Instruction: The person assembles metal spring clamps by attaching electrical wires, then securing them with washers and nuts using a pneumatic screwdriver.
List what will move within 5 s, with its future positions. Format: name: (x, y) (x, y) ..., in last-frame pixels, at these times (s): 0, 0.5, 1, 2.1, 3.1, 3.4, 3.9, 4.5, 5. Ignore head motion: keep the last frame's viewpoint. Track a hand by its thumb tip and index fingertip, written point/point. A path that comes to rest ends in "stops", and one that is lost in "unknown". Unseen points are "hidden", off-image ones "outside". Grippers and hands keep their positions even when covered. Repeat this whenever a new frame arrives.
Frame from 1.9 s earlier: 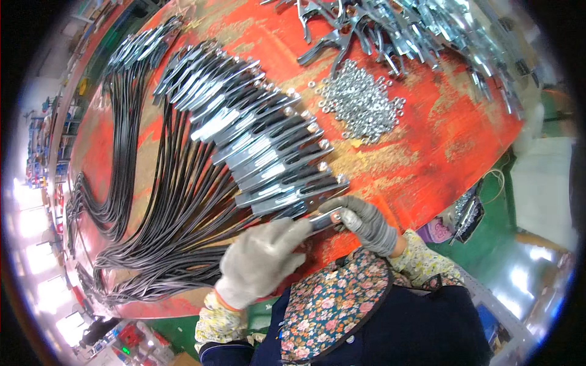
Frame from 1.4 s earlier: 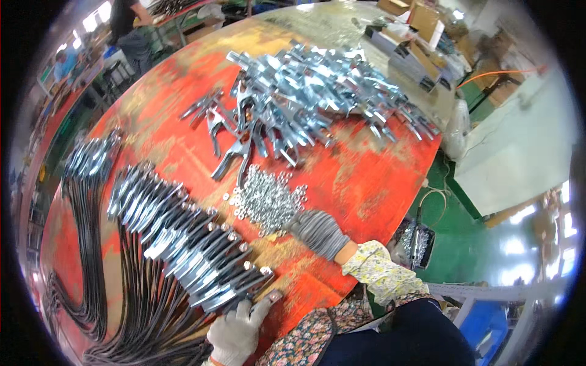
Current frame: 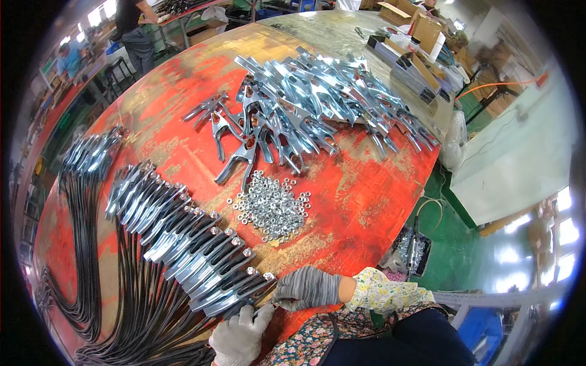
small steel nut: hidden hidden hidden hidden hidden (276, 303) (277, 301) (277, 302) (268, 292)
left hand: (259, 321)/(270, 305) (259, 321)/(270, 305) (260, 320)/(270, 305) (261, 321)/(270, 308) (261, 322)/(269, 307) (261, 322)/(270, 307) (260, 321)/(273, 303) (261, 321)/(270, 306) (255, 313)/(254, 298)
right hand: (284, 305)/(278, 298) (283, 305)/(280, 297) (283, 305)/(279, 298) (283, 306)/(278, 296) (284, 311)/(277, 297) (291, 312)/(280, 297) (296, 312)/(285, 298) (295, 313)/(280, 292) (361, 146)/(374, 124)

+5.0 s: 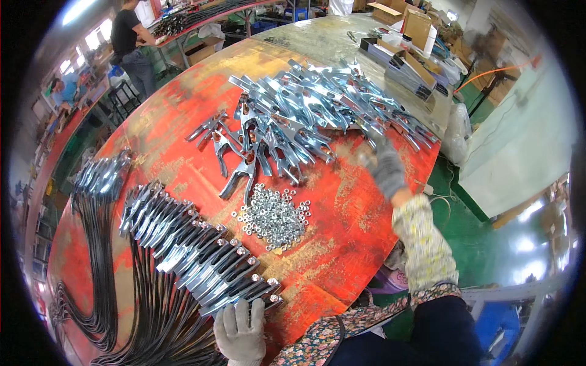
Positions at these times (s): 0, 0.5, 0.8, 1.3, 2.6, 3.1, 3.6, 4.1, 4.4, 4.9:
metal spring clamp without cable: hidden (376, 127) (365, 198) (296, 296) (306, 307) (308, 307) (308, 306) (290, 298) (292, 301) (297, 299)
left hand: (263, 318)/(261, 304) (277, 322)/(279, 309) (291, 320)/(286, 304) (271, 319)/(237, 288) (281, 328)/(281, 318) (289, 329)/(290, 320) (287, 326)/(286, 314) (277, 324)/(261, 309) (277, 327)/(262, 312) (288, 322)/(270, 308)
right hand: (358, 153)/(369, 130) (378, 133)/(382, 131) (395, 209)/(394, 209) (338, 275)/(336, 289) (305, 299)/(304, 257) (304, 291)/(305, 265) (313, 276)/(309, 270) (346, 276)/(329, 266) (343, 283)/(329, 279) (325, 302)/(314, 293)

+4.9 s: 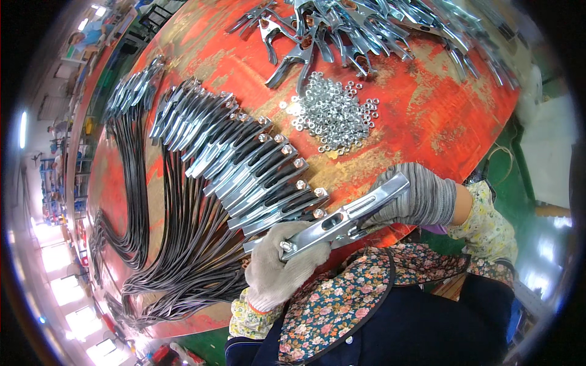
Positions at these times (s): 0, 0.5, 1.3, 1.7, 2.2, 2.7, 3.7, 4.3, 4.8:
metal spring clamp without cable: (343, 221) (352, 221) (352, 213) (357, 211) (333, 209) (311, 199) (276, 164) (437, 117) (441, 103)
left hand: (326, 251)/(308, 227) (335, 251)/(319, 227) (338, 243)/(324, 222) (345, 243)/(327, 221) (327, 240)/(308, 225) (288, 238)/(271, 215) (281, 226)/(266, 203) (328, 245)/(310, 195) (279, 253)/(267, 221)
right hand: (375, 232)/(365, 216) (374, 227)/(377, 214) (363, 213)/(362, 205) (368, 214)/(364, 207) (347, 205)/(344, 202) (379, 173)/(365, 155) (343, 135)/(321, 104) (462, 119)/(458, 109) (459, 148)/(459, 127)

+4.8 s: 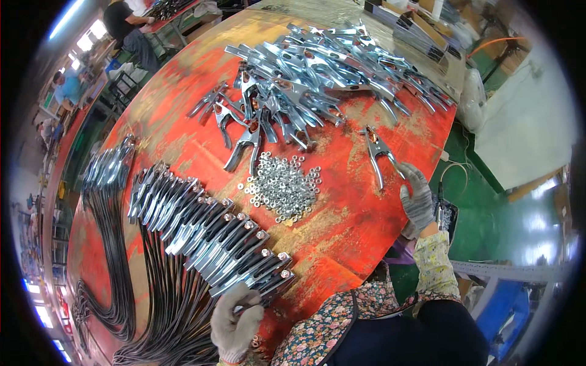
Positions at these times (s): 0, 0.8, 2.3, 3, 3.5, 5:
row of wired spring clamps: (206, 233) (199, 229) (234, 248) (237, 257) (227, 244) (227, 244)
pneumatic screwdriver with hose: (440, 203) hidden hidden hidden (432, 211) (344, 65)
left hand: (256, 310)/(241, 284) (135, 193)/(131, 194) (174, 187)/(175, 181) (176, 184)/(176, 182) (164, 174)/(161, 178) (176, 170)/(178, 182)
right hand: (404, 186)/(399, 168) (297, 290)/(275, 264) (188, 208)/(175, 168) (237, 254)/(211, 216) (435, 223)/(444, 218) (345, 9)/outside

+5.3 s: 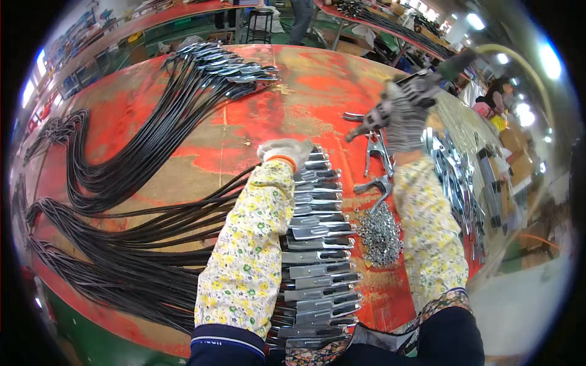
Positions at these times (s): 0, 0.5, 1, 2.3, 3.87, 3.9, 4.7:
pneumatic screwdriver with hose: (405, 101) (359, 104) (368, 110) (384, 128) (400, 160) (398, 160) (392, 158)
left hand: (310, 144)/(294, 151) (304, 147)/(296, 156) (300, 146)/(288, 163) (299, 150)/(296, 151) (302, 143)/(287, 156) stops
right hand: (388, 84)/(396, 80) (343, 96)/(359, 84) (352, 100)/(371, 86) (369, 118)/(387, 103) (378, 152)/(394, 132) (380, 153)/(395, 133) (372, 156)/(387, 136)

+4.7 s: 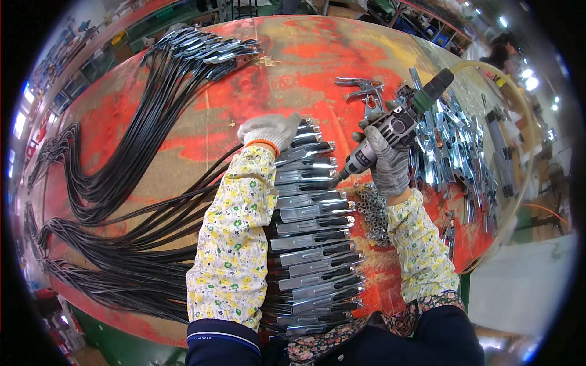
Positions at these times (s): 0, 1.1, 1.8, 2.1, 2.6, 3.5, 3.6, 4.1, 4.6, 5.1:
pneumatic screwdriver with hose: (394, 128) (409, 149) (425, 172) (423, 170) (425, 189) (436, 222) (428, 224) (444, 239) (432, 244) (431, 233)
left hand: (297, 115)/(280, 132) (324, 199)/(322, 190) (320, 199)/(320, 189) stops
right hand: (370, 127)/(387, 102) (384, 147)/(400, 124) (401, 166)/(421, 142) (393, 170)/(414, 141) (390, 190)/(410, 162) (397, 222)/(428, 186) (394, 223)/(424, 189) (416, 237)/(443, 203) (401, 240)/(427, 210) (395, 241)/(423, 205)

